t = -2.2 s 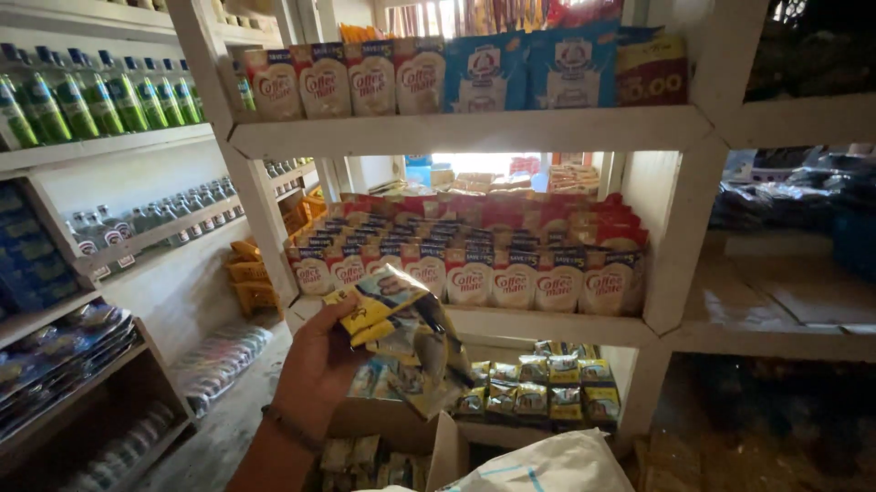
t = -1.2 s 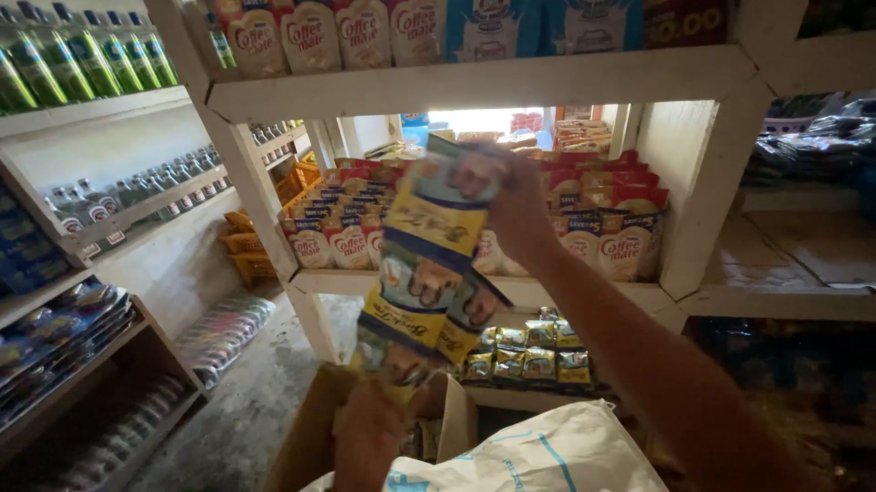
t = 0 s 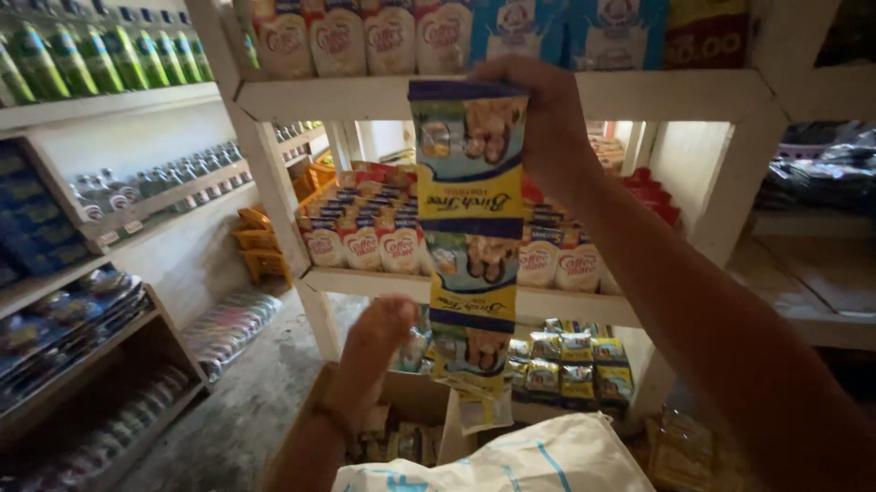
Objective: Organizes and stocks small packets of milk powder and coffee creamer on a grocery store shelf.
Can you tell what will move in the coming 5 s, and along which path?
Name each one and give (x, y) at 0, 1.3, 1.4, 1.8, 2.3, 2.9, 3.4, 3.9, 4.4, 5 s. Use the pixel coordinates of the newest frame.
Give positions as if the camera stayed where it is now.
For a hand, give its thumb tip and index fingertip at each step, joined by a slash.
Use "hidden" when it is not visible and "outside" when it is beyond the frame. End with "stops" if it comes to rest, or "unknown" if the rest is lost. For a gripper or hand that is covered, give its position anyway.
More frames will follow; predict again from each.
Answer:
strip of yellow and blue Birch Tree milk sachets: (472, 253) (479, 265) (473, 274) (440, 287) (442, 295) (448, 328) (461, 337) stops
left hand: (408, 322)/(415, 310) (419, 179)/(425, 189) (408, 165)/(417, 174) (395, 176)/(403, 163) (395, 186)/(409, 169) (391, 222)/(411, 204) (394, 230)/(402, 211) (415, 278)/(421, 272) (397, 254)/(413, 272) (424, 313)/(428, 310)
right hand: (484, 90)/(471, 90) (481, 212)/(471, 175) (470, 223)/(463, 188) (504, 198)/(502, 181) (488, 197)/(477, 188) (465, 199)/(444, 196) (475, 204)/(470, 231) (481, 200)/(466, 233) (475, 203)/(457, 232) (482, 205)/(450, 216)

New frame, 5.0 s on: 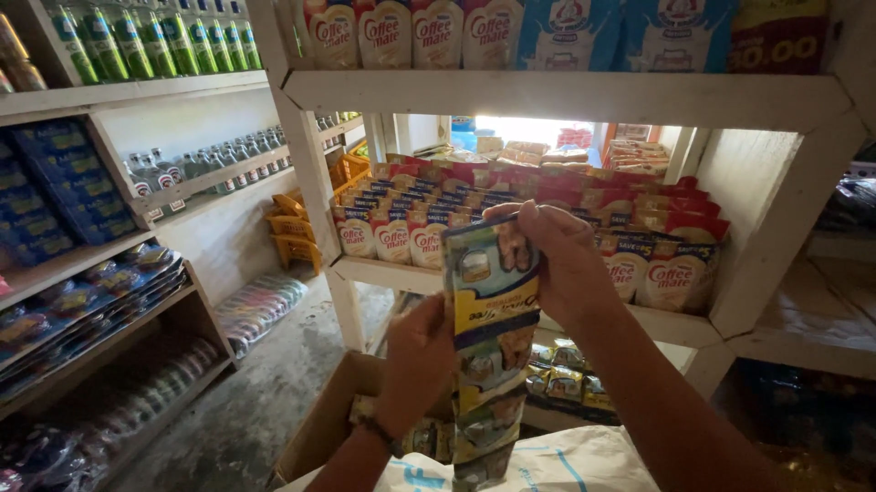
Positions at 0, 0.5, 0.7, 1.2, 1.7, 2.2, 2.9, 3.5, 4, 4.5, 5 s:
strip of yellow and blue Birch Tree milk sachets: (491, 342) (494, 345) (495, 344) (495, 347) (489, 346) (482, 335) (462, 332) (463, 338) (454, 320) (464, 321) (479, 303)
left hand: (457, 313)/(461, 310) (464, 342)/(471, 344) (466, 351)/(464, 359) (466, 370)/(466, 380) (451, 363)/(456, 383) (469, 296)/(471, 274) (444, 279)/(442, 255) (452, 272)/(440, 256) (450, 253)/(437, 234) (473, 250)/(452, 219) (456, 331)/(459, 341)
right hand: (527, 208)/(493, 217) (537, 212)/(502, 217) (537, 213)/(506, 218) (535, 211)/(504, 217) (525, 218)/(490, 223) (505, 224)/(501, 225) (485, 260)/(459, 243) (498, 237)/(475, 253) (487, 291)/(473, 325) (488, 283)/(483, 316) (515, 259)/(502, 266)

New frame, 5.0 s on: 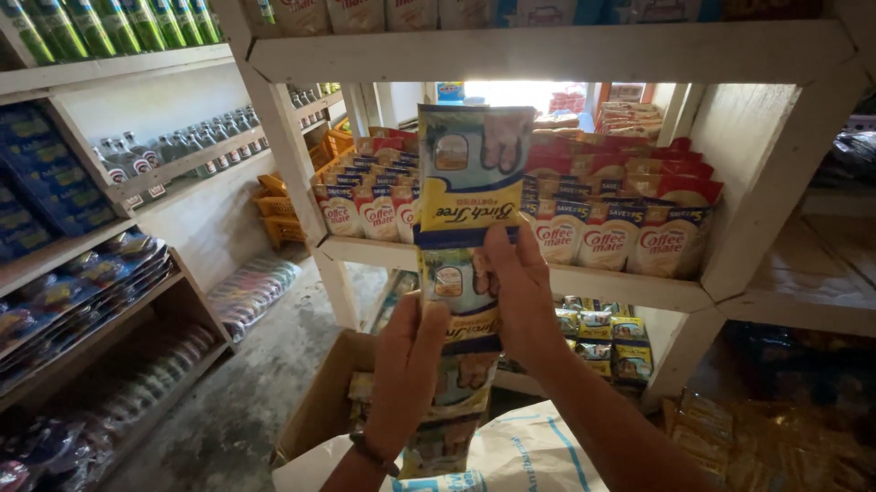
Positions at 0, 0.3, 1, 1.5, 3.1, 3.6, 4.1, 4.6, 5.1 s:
strip of yellow and blue Birch Tree milk sachets: (461, 280) (459, 280) (472, 270) (476, 277) (497, 274) (490, 264) (466, 272) (439, 283) (435, 256)
left hand: (438, 310)/(443, 320) (433, 305)/(431, 329) (477, 400)/(457, 354) (456, 386)/(468, 372) (497, 479)/(501, 457) (483, 477)/(499, 451) (392, 377)/(376, 380) (434, 199)/(439, 185) (453, 172)/(441, 165)
right hand: (498, 232)/(485, 240) (485, 233)/(479, 225) (499, 213)/(497, 213) (505, 209)/(498, 204) (527, 169)/(524, 179) (521, 168)/(520, 181) (493, 190)/(501, 181) (461, 202)/(449, 209) (447, 264)/(457, 250)

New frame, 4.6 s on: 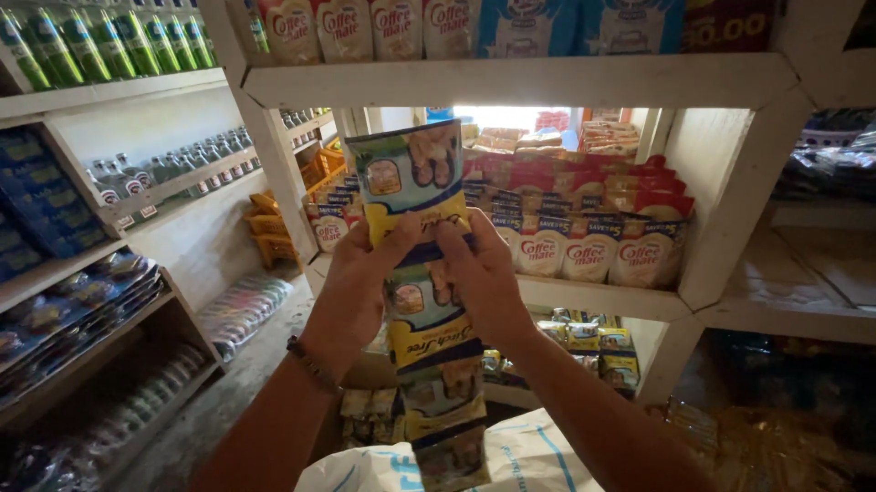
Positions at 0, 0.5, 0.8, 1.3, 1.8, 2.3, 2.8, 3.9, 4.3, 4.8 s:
strip of yellow and blue Birch Tree milk sachets: (426, 298) (422, 273) (413, 279) (398, 284) (405, 292) (399, 297) (387, 300) (451, 335) (457, 332) (443, 354)
left hand: (418, 222)/(423, 207) (435, 196)/(425, 189) (394, 194)/(400, 191) (369, 203)/(372, 190) (392, 226)/(398, 214) (376, 223)/(379, 214) (352, 217)/(363, 212) (402, 271)/(417, 275) (405, 286)/(422, 290) (384, 314)/(405, 304)
right hand: (444, 223)/(433, 229) (433, 280)/(443, 267) (432, 340)/(439, 339) (424, 369)/(429, 334) (424, 337)/(447, 332) (434, 358)/(426, 338) (449, 447)/(431, 435) (517, 335)/(527, 294) (506, 337)/(504, 293) (491, 351)/(513, 306)

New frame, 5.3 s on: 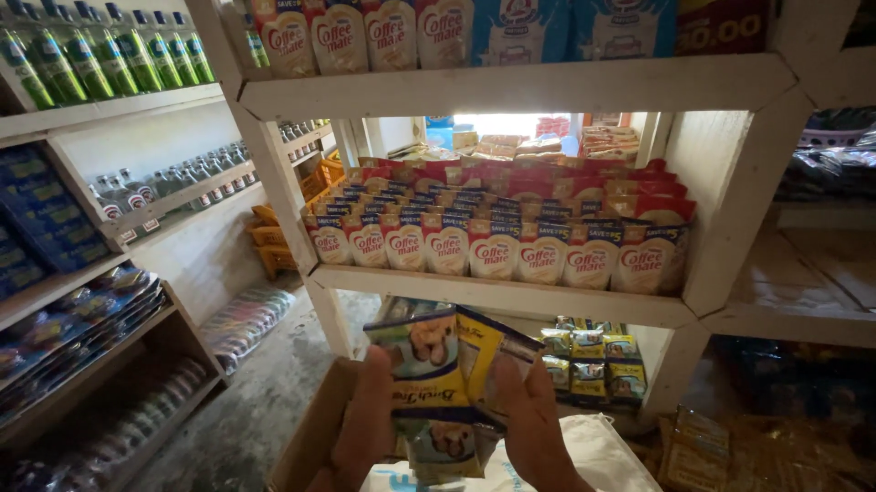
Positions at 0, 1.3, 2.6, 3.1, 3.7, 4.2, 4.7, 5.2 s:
strip of yellow and blue Birch Tree milk sachets: (441, 390) (447, 414) (434, 416) (442, 425) (441, 420) (427, 399) (476, 347) (457, 368)
left hand: (381, 356)/(415, 349) (416, 356)/(431, 325) (401, 346)/(421, 335) (410, 355)/(430, 344) (416, 360)/(424, 332) (421, 341)/(416, 332) (490, 392)/(465, 353) (446, 347)/(434, 309)
right hand: (507, 367)/(492, 347) (493, 346)/(477, 345) (453, 367)/(475, 350) (480, 361)/(477, 363) (476, 349)/(477, 362) (453, 368)/(449, 322) (515, 292)/(519, 261) (491, 302)/(498, 270)

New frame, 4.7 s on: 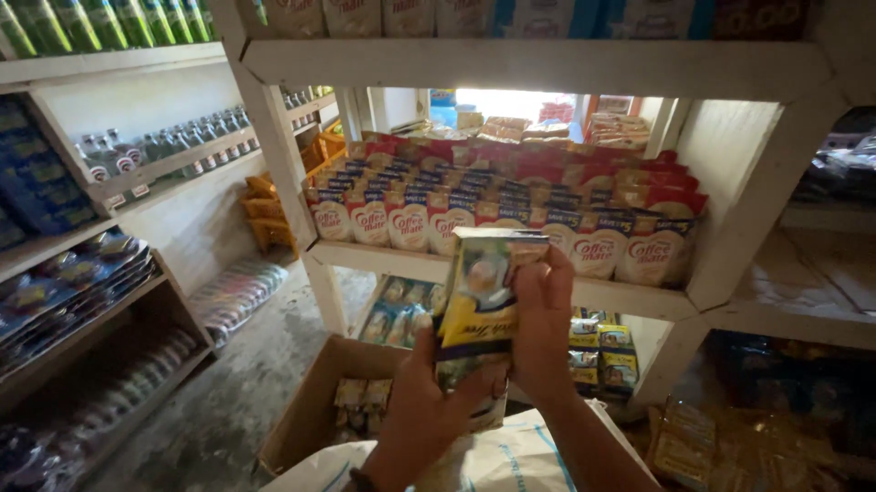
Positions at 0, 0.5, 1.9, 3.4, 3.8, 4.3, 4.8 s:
strip of yellow and blue Birch Tree milk sachets: (482, 331) (463, 352) (328, 344) (426, 358) (462, 361) (470, 374) (446, 384)
left hand: (496, 378)/(470, 337) (452, 330)/(441, 291) (242, 307)/(278, 268) (408, 320)/(392, 285) (441, 382)/(423, 334) (499, 450)/(462, 396) (424, 372)/(432, 349)
right hand: (525, 276)/(530, 245) (502, 285)/(508, 253) (491, 436)/(478, 419) (421, 332)/(444, 292) (478, 309)/(472, 300) (474, 315)/(470, 304) (447, 332)/(444, 310)

